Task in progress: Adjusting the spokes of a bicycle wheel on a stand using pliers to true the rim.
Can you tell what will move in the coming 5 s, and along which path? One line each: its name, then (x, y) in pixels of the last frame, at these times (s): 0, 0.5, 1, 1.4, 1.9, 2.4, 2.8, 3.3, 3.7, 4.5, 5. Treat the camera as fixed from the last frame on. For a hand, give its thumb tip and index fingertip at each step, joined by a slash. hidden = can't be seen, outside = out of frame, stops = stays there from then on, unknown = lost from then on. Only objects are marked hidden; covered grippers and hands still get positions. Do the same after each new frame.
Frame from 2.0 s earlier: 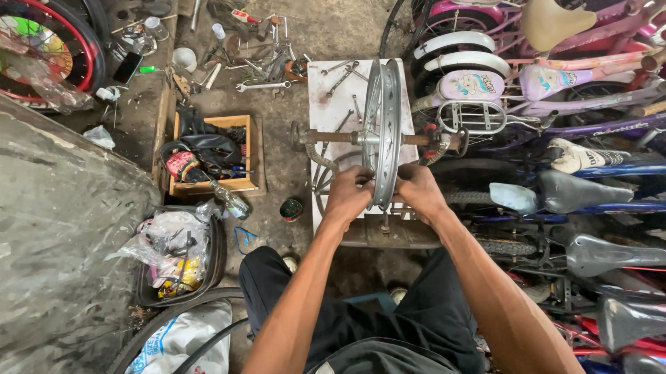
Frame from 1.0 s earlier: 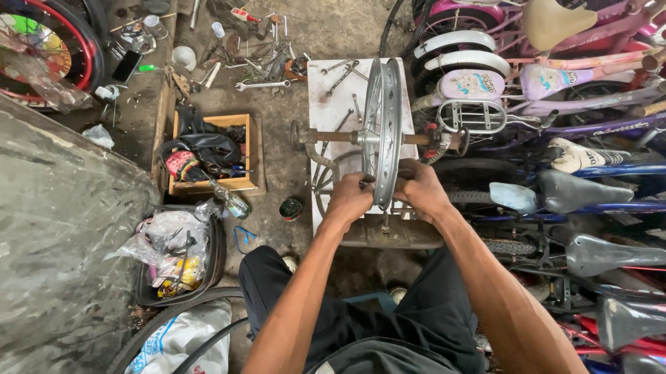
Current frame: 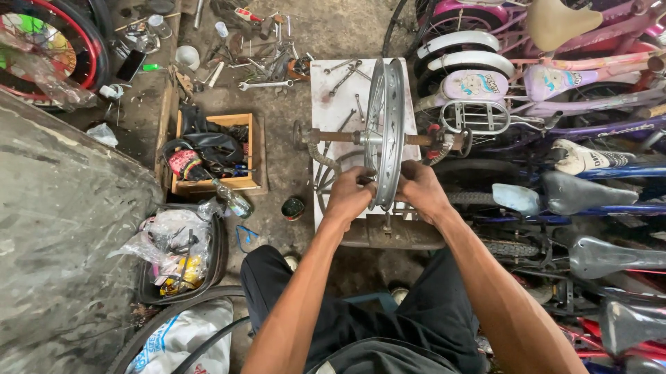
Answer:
left hand: (381, 187)/(375, 174) (371, 179)/(370, 169) (375, 185)/(377, 180) (376, 186)/(377, 189) (371, 184)/(374, 175) (376, 195)/(376, 185) (377, 187)/(379, 186) (372, 181)/(374, 180) (377, 186)/(374, 177) (374, 188)/(371, 177) (365, 180)/(366, 173)

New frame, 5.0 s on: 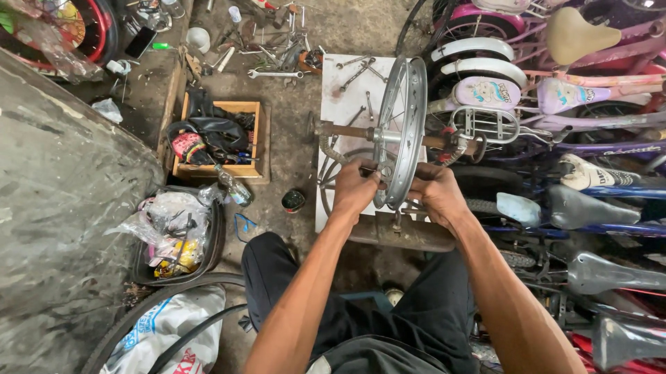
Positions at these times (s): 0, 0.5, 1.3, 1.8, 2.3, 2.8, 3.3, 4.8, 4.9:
left hand: (378, 176)/(379, 169) (382, 177)/(379, 169) (386, 182)/(383, 168) (388, 182)/(385, 187) (379, 177)/(381, 174) (386, 179)/(390, 171) (388, 181)/(395, 173) (373, 177)/(376, 165) (374, 181)/(378, 169)

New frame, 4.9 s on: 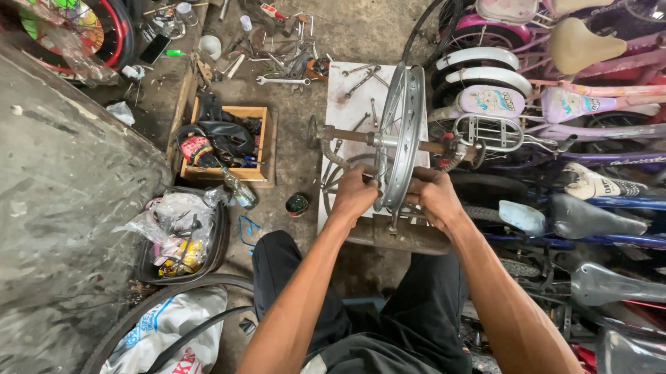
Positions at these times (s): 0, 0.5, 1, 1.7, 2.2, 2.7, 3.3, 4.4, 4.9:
left hand: (374, 184)/(378, 173) (388, 184)/(386, 174) (391, 193)/(388, 182) (393, 192)/(391, 183) (388, 194)/(394, 189) (384, 193)/(389, 184) (390, 193)/(393, 189) (383, 189)/(389, 178) (393, 195)/(393, 188)
right hand: (404, 183)/(396, 174) (404, 175)/(400, 175) (401, 180)/(401, 181) (407, 178)/(400, 178) (403, 178)/(398, 177) (402, 189)/(401, 180) (398, 190)/(396, 179) (401, 198)/(399, 183) (419, 178)/(417, 173)

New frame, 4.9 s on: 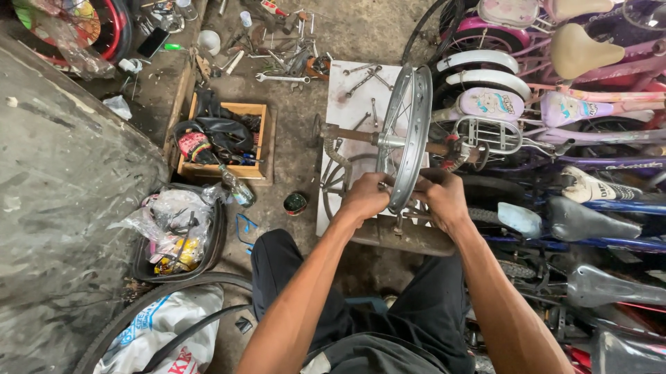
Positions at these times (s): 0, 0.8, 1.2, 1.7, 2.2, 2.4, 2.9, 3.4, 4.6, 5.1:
left hand: (395, 194)/(395, 187) (398, 191)/(392, 182) (393, 190)/(388, 179) (395, 187)/(386, 180) (381, 190)/(384, 198) (382, 188)/(388, 192) (382, 189)/(386, 180) (381, 192)/(393, 182) (378, 175)/(385, 167) (392, 181)/(392, 174)
right hand: (421, 177)/(419, 172) (406, 190)/(403, 174) (401, 191)/(401, 178) (403, 189)/(397, 182) (401, 192)/(395, 188) (401, 192)/(394, 187) (400, 194)/(396, 182) (400, 191)/(395, 184) (402, 194)/(396, 185) (411, 178)/(408, 173)

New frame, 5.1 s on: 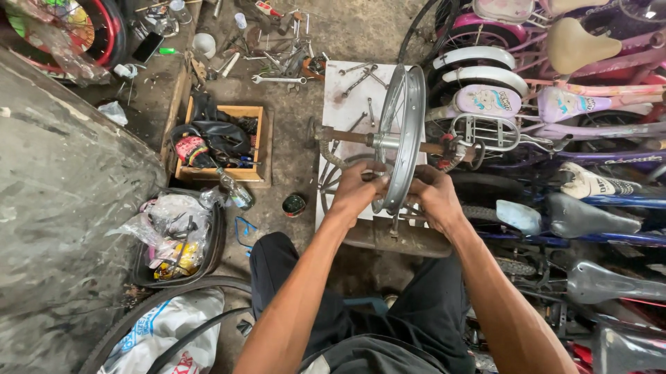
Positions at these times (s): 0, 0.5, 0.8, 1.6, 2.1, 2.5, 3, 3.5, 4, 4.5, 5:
round metal spoke wrench: hidden (377, 186) hidden hidden hidden hidden hidden hidden hidden hidden (457, 190)
left hand: (387, 180)/(387, 173) (393, 193)/(388, 184) (391, 190)/(388, 182) (387, 190)/(386, 191) (392, 191)/(388, 186) (390, 191)/(385, 187) (385, 189)/(383, 194) (385, 194)/(391, 182) (378, 181)/(390, 178) (379, 182)/(390, 177) (396, 202)/(387, 188)
right hand: (406, 177)/(403, 172) (398, 185)/(399, 179) (401, 183)/(402, 179) (402, 180)/(401, 173) (397, 186)/(400, 183) (402, 179)/(397, 181) (402, 185)/(399, 178) (397, 186)/(397, 175) (406, 189)/(400, 173) (423, 173)/(421, 166) (463, 193)/(461, 181)

